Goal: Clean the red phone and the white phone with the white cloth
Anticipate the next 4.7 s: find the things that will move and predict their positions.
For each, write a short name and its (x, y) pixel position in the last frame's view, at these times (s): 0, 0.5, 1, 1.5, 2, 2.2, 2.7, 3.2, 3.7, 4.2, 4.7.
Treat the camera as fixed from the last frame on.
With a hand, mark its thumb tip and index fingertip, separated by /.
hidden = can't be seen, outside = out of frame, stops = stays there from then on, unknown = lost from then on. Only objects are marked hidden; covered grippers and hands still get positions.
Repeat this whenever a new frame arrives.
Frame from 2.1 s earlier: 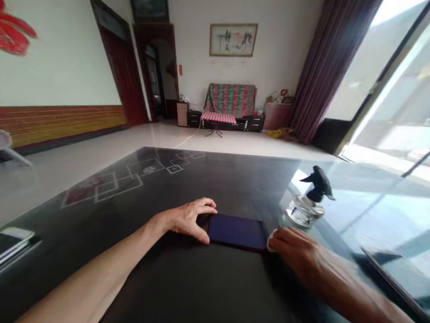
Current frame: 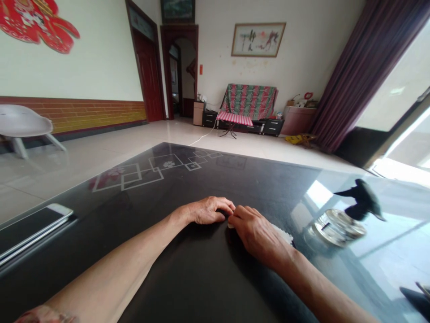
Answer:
white cloth: (281, 236) (291, 253) (286, 234) (286, 233) (290, 233) (293, 236) (314, 245) (361, 273) (369, 273) (298, 249) (306, 264)
left hand: (223, 218)/(236, 221) (221, 219)/(235, 220) (225, 227)/(236, 221) (230, 252)/(236, 219) (233, 254)/(237, 221) (234, 257)/(237, 222) (229, 252)/(238, 221) (226, 249)/(236, 223) stops
right hand: (235, 223)/(232, 228) (241, 240)/(236, 248) (242, 216)/(236, 221) (241, 217)/(235, 220) (244, 219)/(239, 223) (248, 219)/(243, 225) (264, 225)/(258, 231) (298, 236)/(287, 240) (301, 236)/(292, 243) (309, 251)/(307, 265) (316, 270)/(313, 283)

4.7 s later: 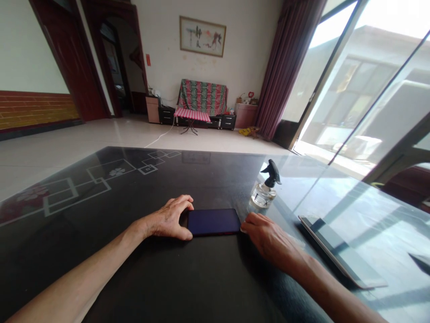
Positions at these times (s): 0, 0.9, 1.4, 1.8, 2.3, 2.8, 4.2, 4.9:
white cloth: (243, 228) (239, 210) (234, 211) (242, 225) (233, 210) (239, 221) (232, 218) (234, 228)
right hand: (248, 230)/(248, 240) (243, 212)/(237, 216) (238, 210)/(232, 213) (246, 227)/(239, 233) (237, 208)/(232, 213) (245, 224)/(236, 227) (238, 221)/(231, 227) (240, 230)/(232, 237)

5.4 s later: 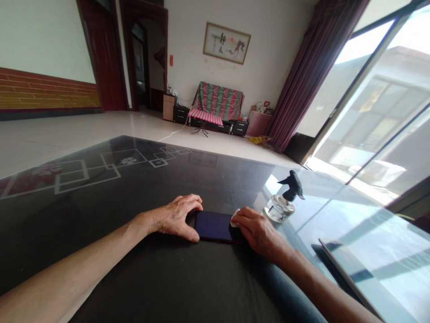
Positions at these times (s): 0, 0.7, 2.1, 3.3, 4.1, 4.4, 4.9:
white cloth: (235, 218) (225, 232) (237, 236) (250, 222) (276, 240) (286, 246) (289, 244)
right hand: (240, 222)/(231, 225) (231, 240)/(221, 245) (244, 243)/(233, 245) (255, 224)/(247, 227) (239, 218)/(234, 224) (248, 219)/(240, 225) (250, 221)/(241, 225)

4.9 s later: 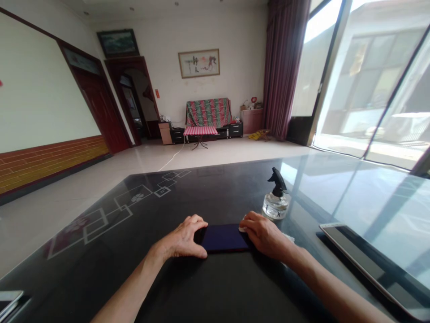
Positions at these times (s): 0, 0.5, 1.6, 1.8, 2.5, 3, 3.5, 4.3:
red phone: (227, 238) (227, 238) (228, 235) (227, 231) (228, 239) (227, 237) (223, 225) (219, 236)
white cloth: (286, 239) (245, 226) (250, 226) (281, 251) (280, 257) (279, 255) (274, 245) (265, 245)
left hand: (205, 257)/(211, 226) (204, 252)/(209, 223) (205, 250)/(208, 226) (205, 244)/(206, 228) (207, 260)/(208, 234) (207, 255)/(204, 239) (204, 236)/(202, 239) (202, 231)/(199, 235)
right hand: (247, 226)/(241, 231) (252, 227)/(241, 231) (254, 223)/(245, 225) (253, 222)/(246, 223) (249, 224)/(243, 226) (251, 223)/(243, 224) (249, 216)/(244, 216) (240, 219)/(236, 218)

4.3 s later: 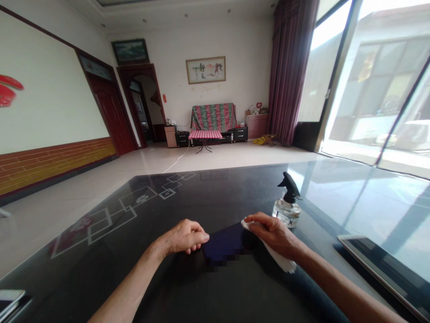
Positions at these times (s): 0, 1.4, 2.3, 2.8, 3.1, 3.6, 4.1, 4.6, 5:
red phone: (226, 243) (220, 234) (217, 228) stops
white cloth: (277, 255) (256, 241) (248, 237) (245, 240) (244, 245) (244, 247) (241, 252) (247, 240) (241, 241)
left hand: (208, 236)/(205, 240) (200, 236)/(195, 234) (196, 224)/(202, 223) (196, 225)/(203, 224) stops
right hand: (249, 225)/(244, 224) (242, 207)/(236, 207) (241, 206)/(234, 203) (246, 214)/(244, 211) (244, 219)/(241, 217) (240, 219)/(236, 217) (233, 224)/(228, 225) (242, 213)/(239, 213) (234, 216)/(228, 214)

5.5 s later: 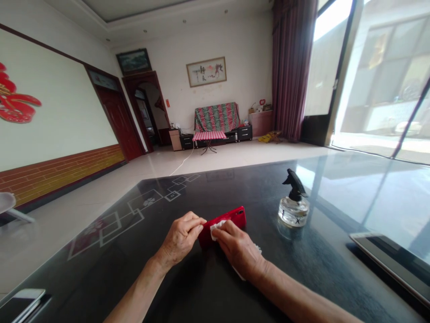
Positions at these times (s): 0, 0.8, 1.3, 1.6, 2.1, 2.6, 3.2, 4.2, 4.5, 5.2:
white cloth: (228, 246) (238, 238) (229, 253) (228, 264) (227, 256) (231, 242) (225, 256) (228, 226) (234, 223) (237, 235)
left hand: (202, 225)/(209, 226) (202, 226)/(209, 225) (201, 230)/(209, 226) (203, 234)/(213, 230) stops
right hand: (221, 234)/(211, 236) (230, 210)/(226, 208) (220, 222)/(215, 217) (219, 230)/(214, 224) (221, 225)/(217, 222) (232, 213)/(229, 210) (223, 229)/(218, 227) (228, 206)/(221, 202) (233, 200)/(228, 198) (241, 217)/(234, 219)

